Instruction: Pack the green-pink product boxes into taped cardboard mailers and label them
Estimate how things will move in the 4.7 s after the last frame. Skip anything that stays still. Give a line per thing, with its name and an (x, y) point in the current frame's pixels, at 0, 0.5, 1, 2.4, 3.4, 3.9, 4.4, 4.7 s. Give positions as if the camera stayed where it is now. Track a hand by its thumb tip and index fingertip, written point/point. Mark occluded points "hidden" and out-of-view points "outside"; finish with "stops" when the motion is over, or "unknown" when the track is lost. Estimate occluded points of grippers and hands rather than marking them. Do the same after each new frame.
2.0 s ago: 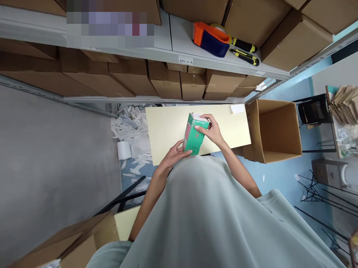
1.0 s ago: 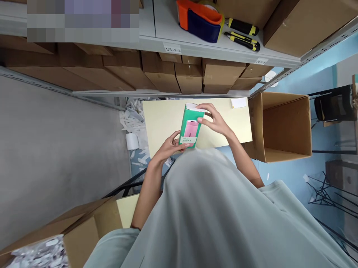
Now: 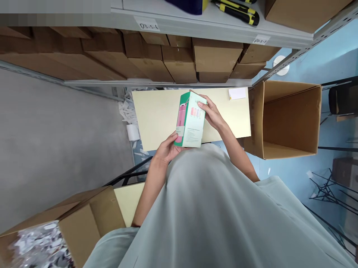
green-pink product box: (191, 121) (195, 121) (195, 126) (191, 124) (190, 123) (178, 129) (193, 118) (208, 111)
left hand: (181, 135)/(187, 127) (186, 141)/(184, 124) (185, 137)/(183, 131) (183, 138)/(184, 127) (189, 136)/(189, 126) (176, 116)/(178, 119) (182, 118)/(182, 122) (199, 126)/(196, 120)
right hand: (196, 101)/(194, 97) (200, 103)/(204, 108) (201, 108)/(204, 114) (191, 107)/(194, 103) (190, 107)/(192, 101) (177, 139)/(171, 132) (189, 126)/(193, 114) (217, 97)/(218, 103)

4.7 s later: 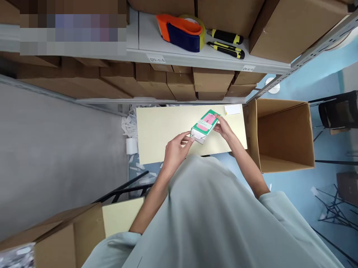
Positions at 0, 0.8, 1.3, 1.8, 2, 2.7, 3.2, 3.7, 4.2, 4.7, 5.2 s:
green-pink product box: (205, 126) (176, 138) (144, 125) (146, 123) (143, 122) stops
small brown cardboard mailer box: hidden hidden hidden hidden hidden outside outside outside outside (56, 261) (181, 156)
left hand: (195, 139)/(192, 134) (154, 141)/(153, 136) (128, 141)/(126, 137) unknown
right hand: (213, 113)/(214, 119) (181, 126)/(179, 133) (139, 111)/(147, 115) (139, 113)/(144, 107) (131, 119)/(141, 110) (112, 252)/(111, 240) outside outside outside outside/(113, 254) (215, 151)/(215, 145)

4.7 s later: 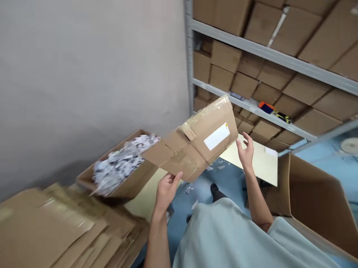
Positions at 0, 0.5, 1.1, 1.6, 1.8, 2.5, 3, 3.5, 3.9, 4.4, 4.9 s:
small brown cardboard mailer box: (196, 140) (245, 142) (246, 143) (248, 139) (248, 138) (250, 137) (248, 138) (252, 138) (252, 137) (253, 136) (254, 135)
left hand: (182, 173)/(181, 174) (230, 141)/(226, 142) (234, 138)/(235, 137) (241, 131)/(237, 130) (241, 133)/(238, 130) (245, 137)/(245, 135) (241, 140)/(242, 137) (244, 137)/(242, 135) (242, 138)/(239, 130) (243, 134)/(242, 134) (243, 133)/(242, 133)
right hand: (238, 140)/(241, 133) (265, 147)/(265, 147) (258, 152)/(257, 151) (265, 150)/(264, 149) (262, 146)/(261, 147) (261, 143)/(260, 144) (255, 142)/(256, 141) (262, 145)/(261, 144) (262, 148)/(262, 145) (261, 142)/(259, 142) (261, 141)/(260, 140)

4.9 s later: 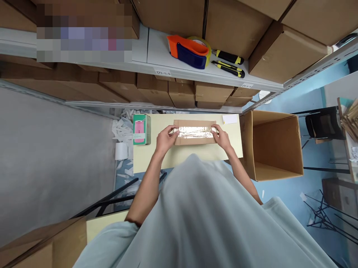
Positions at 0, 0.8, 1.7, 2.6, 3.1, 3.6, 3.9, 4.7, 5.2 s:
orange and blue tape dispenser: (189, 51) (189, 51) (189, 51) (180, 60) (202, 117) (182, 131) (169, 146) (201, 145) (203, 138)
left hand: (178, 131)/(178, 128) (181, 134)/(182, 132) (181, 134)/(182, 128) (176, 95)/(177, 92) (182, 137)/(189, 132) (120, 150)/(127, 128) (121, 157)/(136, 153) (153, 139)/(154, 141) (166, 136)/(165, 138)
right hand: (212, 131)/(210, 127) (213, 134)/(211, 130) (209, 132)/(208, 126) (185, 75)/(186, 66) (190, 135)/(189, 122) (182, 150)/(180, 139) (186, 156)/(183, 150) (201, 155)/(211, 151) (201, 143)/(211, 141)

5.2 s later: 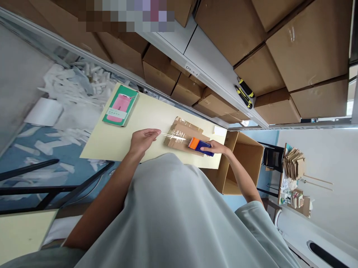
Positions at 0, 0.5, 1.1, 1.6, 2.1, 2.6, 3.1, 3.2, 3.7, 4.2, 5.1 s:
orange and blue tape dispenser: (201, 147) (200, 145) (202, 146) (213, 151) (225, 158) (216, 155) (229, 122) (232, 107) (218, 68) (221, 72) (221, 72)
left hand: (162, 132)/(159, 132) (172, 132)/(167, 133) (176, 132)/(173, 132) (177, 133)/(176, 131) (177, 133)/(175, 132) (179, 134)/(176, 133) (224, 131)/(229, 125) (228, 120)/(234, 111) (217, 99)/(222, 82) (175, 135)/(171, 125) (184, 138)/(181, 135)
right hand: (199, 152)/(205, 151) (198, 150)/(203, 151) (199, 150)/(206, 150) (212, 155)/(215, 158) (221, 161)/(227, 165) (211, 155)/(213, 156) (225, 130)/(227, 125) (227, 116)/(229, 109) (220, 78)/(221, 74) (222, 139)/(223, 131) (211, 146)/(208, 141)

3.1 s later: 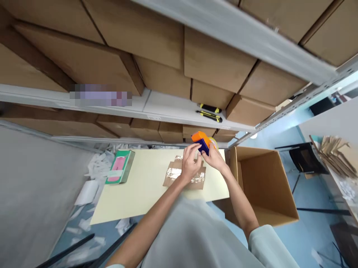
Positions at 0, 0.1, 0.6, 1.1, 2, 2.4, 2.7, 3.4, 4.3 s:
small brown cardboard mailer box: (183, 175) (183, 175) (183, 175) (183, 175) (187, 174) (179, 165) (179, 176) (176, 176) (175, 176)
orange and blue tape dispenser: (202, 142) (193, 129) (169, 106) (173, 108) stops
left hand: (197, 153)/(200, 145) (192, 141)/(195, 131) (180, 128)/(178, 114) (161, 174)/(158, 167) (174, 174)/(173, 172) (157, 190)/(158, 181) (153, 196)/(158, 184) (142, 182)/(153, 182) (167, 194)/(161, 176)
right hand: (202, 151)/(206, 145) (194, 138)/(197, 131) (175, 112)/(176, 108) (204, 161)/(206, 153) (205, 171)/(204, 167) (194, 182)/(197, 172) (194, 184)/(197, 181) (202, 177)/(194, 182) (178, 175)/(190, 161)

